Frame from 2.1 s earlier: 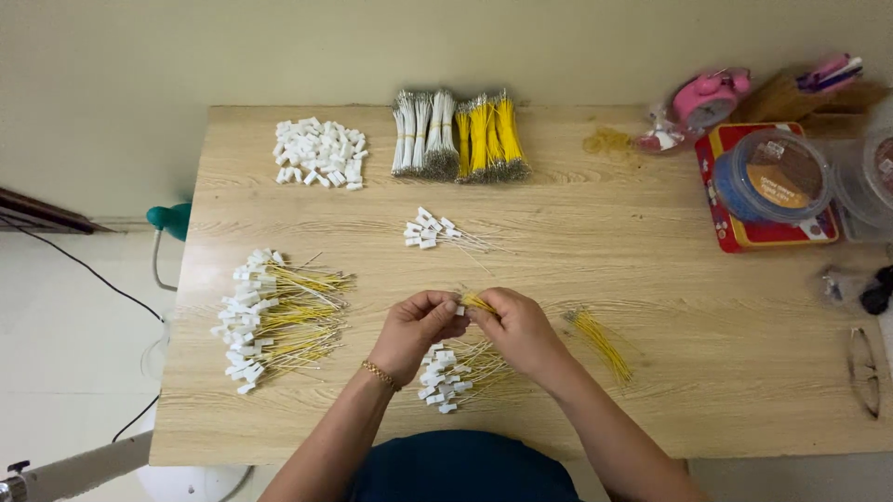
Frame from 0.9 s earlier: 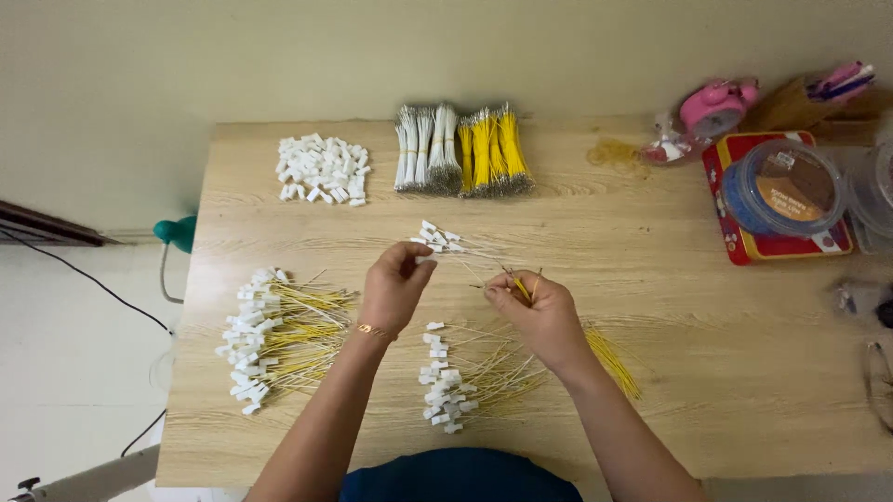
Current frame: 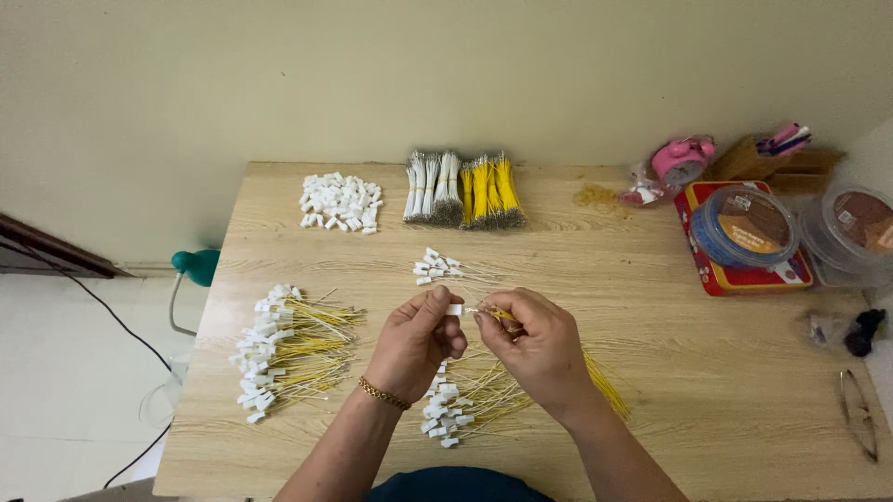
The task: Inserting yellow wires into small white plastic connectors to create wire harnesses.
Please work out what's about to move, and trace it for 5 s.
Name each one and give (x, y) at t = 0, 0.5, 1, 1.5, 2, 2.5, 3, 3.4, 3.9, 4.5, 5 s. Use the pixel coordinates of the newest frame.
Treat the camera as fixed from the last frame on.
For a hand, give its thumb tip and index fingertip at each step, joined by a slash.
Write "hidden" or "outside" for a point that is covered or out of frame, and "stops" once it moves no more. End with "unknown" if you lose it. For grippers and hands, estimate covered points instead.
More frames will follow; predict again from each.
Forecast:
small bunch of yellow wires: (502, 315) (496, 307) (480, 311) (470, 312) (473, 277) (493, 278) (499, 302) (510, 310) (502, 309) (486, 297) (490, 276)
white connector with wire: (455, 310) (456, 310) (462, 316) (454, 319) (431, 327) stops
white connector with wire: hidden (422, 274) (422, 274) (422, 274) (417, 266) (430, 271) (464, 310) (462, 308) (464, 310) (467, 305) (445, 309)
left hand: (438, 290)/(455, 303) (442, 292)/(450, 302) (454, 297)/(457, 307) (443, 294)/(439, 295) (419, 275)/(412, 269) (435, 272)/(435, 259) (461, 306)/(464, 308) (449, 305)/(457, 295) (452, 309)/(460, 296) (458, 300)/(464, 293) (445, 311)/(443, 304)
right hand: (482, 318)/(484, 308) (479, 319)/(477, 315) (478, 318)/(479, 316) (474, 318)/(468, 319) (472, 282)/(469, 278) (476, 289)/(474, 287) (484, 316)/(480, 311) (488, 319)/(487, 313) (482, 323)/(482, 320) (477, 308)/(480, 308) (493, 285)/(484, 280)

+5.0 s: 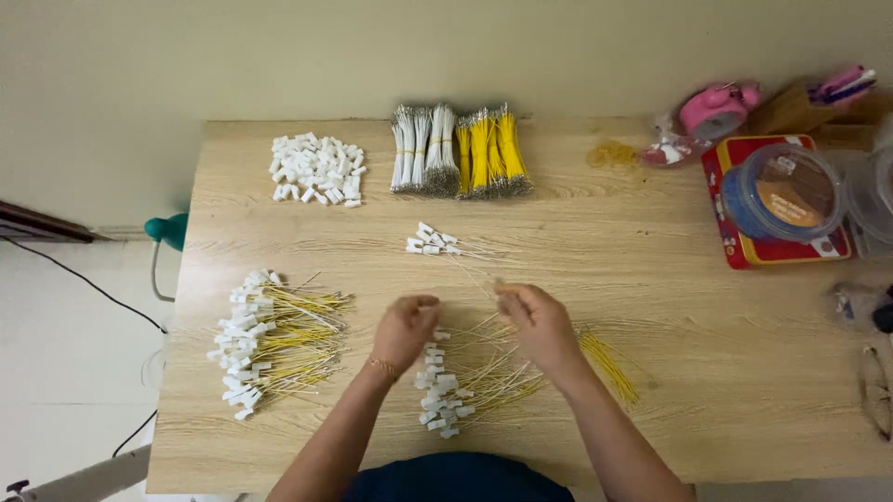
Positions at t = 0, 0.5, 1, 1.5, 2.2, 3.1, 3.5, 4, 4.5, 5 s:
small bunch of yellow wires: (504, 290) (514, 294) (524, 313) (521, 369) (522, 379) (483, 333) (531, 287) (527, 293) (506, 337) (518, 371)
white connector with wire: (451, 328) (432, 317) (432, 317) (432, 317) (432, 317) (432, 317) (432, 317) (432, 317) hidden hidden
white connector with wire: (413, 250) (419, 254) (428, 297) (461, 354) (466, 365) (452, 336) (433, 315) stops
white connector with wire: (431, 250) (431, 250) (431, 250) (431, 250) (431, 250) (431, 250) (431, 250) (442, 268) (459, 320) (460, 339)
left hand: (449, 320)/(447, 309) (421, 263)/(414, 258) (433, 307)/(432, 296) (458, 364)/(463, 348) (465, 373)/(465, 353) (454, 339)/(451, 317) (437, 291)/(437, 278) (447, 280)/(444, 267) (463, 330)/(465, 319) (445, 348)/(455, 324)
right hand: (508, 301)/(497, 294) (506, 305)/(506, 300) (498, 322)/(494, 313) (492, 377)/(490, 360) (503, 390)/(508, 383) (475, 342)/(472, 339) (526, 288)/(524, 288) (503, 299)/(502, 298) (485, 345)/(479, 333) (502, 378)/(493, 367)

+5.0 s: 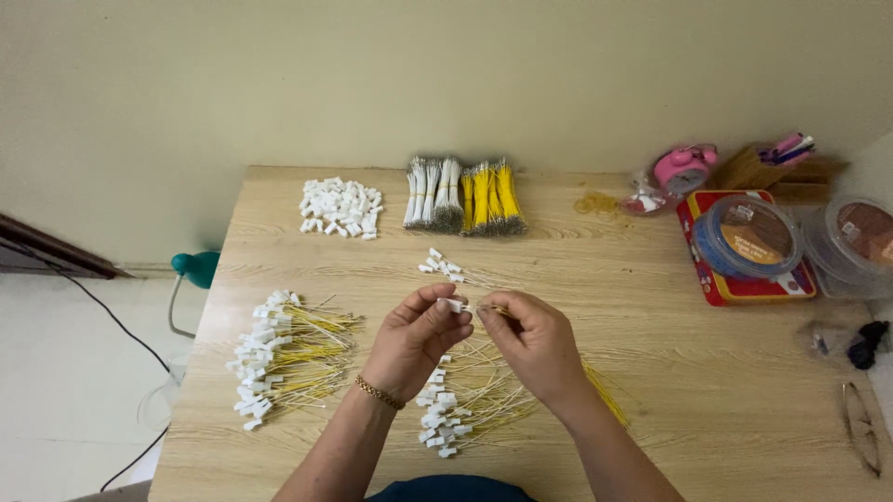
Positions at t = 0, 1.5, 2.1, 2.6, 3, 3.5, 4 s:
small bunch of yellow wires: (500, 310) (467, 302) (476, 291) (476, 281) (484, 303) (508, 303) (506, 305)
white connector with wire: (455, 304) (451, 306) (426, 298) hidden hidden hidden hidden
white connector with wire: (426, 268) (426, 268) (419, 263) (450, 275) (460, 302) stops
left hand: (443, 302)/(451, 287) (450, 304)/(453, 300) (419, 268)/(417, 259) (448, 282)/(452, 273) (458, 301)/(462, 295) (447, 301)/(455, 293) (447, 301)/(458, 291)
right hand: (487, 315)/(480, 308) (463, 310)/(469, 313) (473, 298)/(473, 290) (473, 289)/(475, 288) (471, 312)/(469, 307) (492, 306)/(488, 305) (488, 311)/(486, 310)

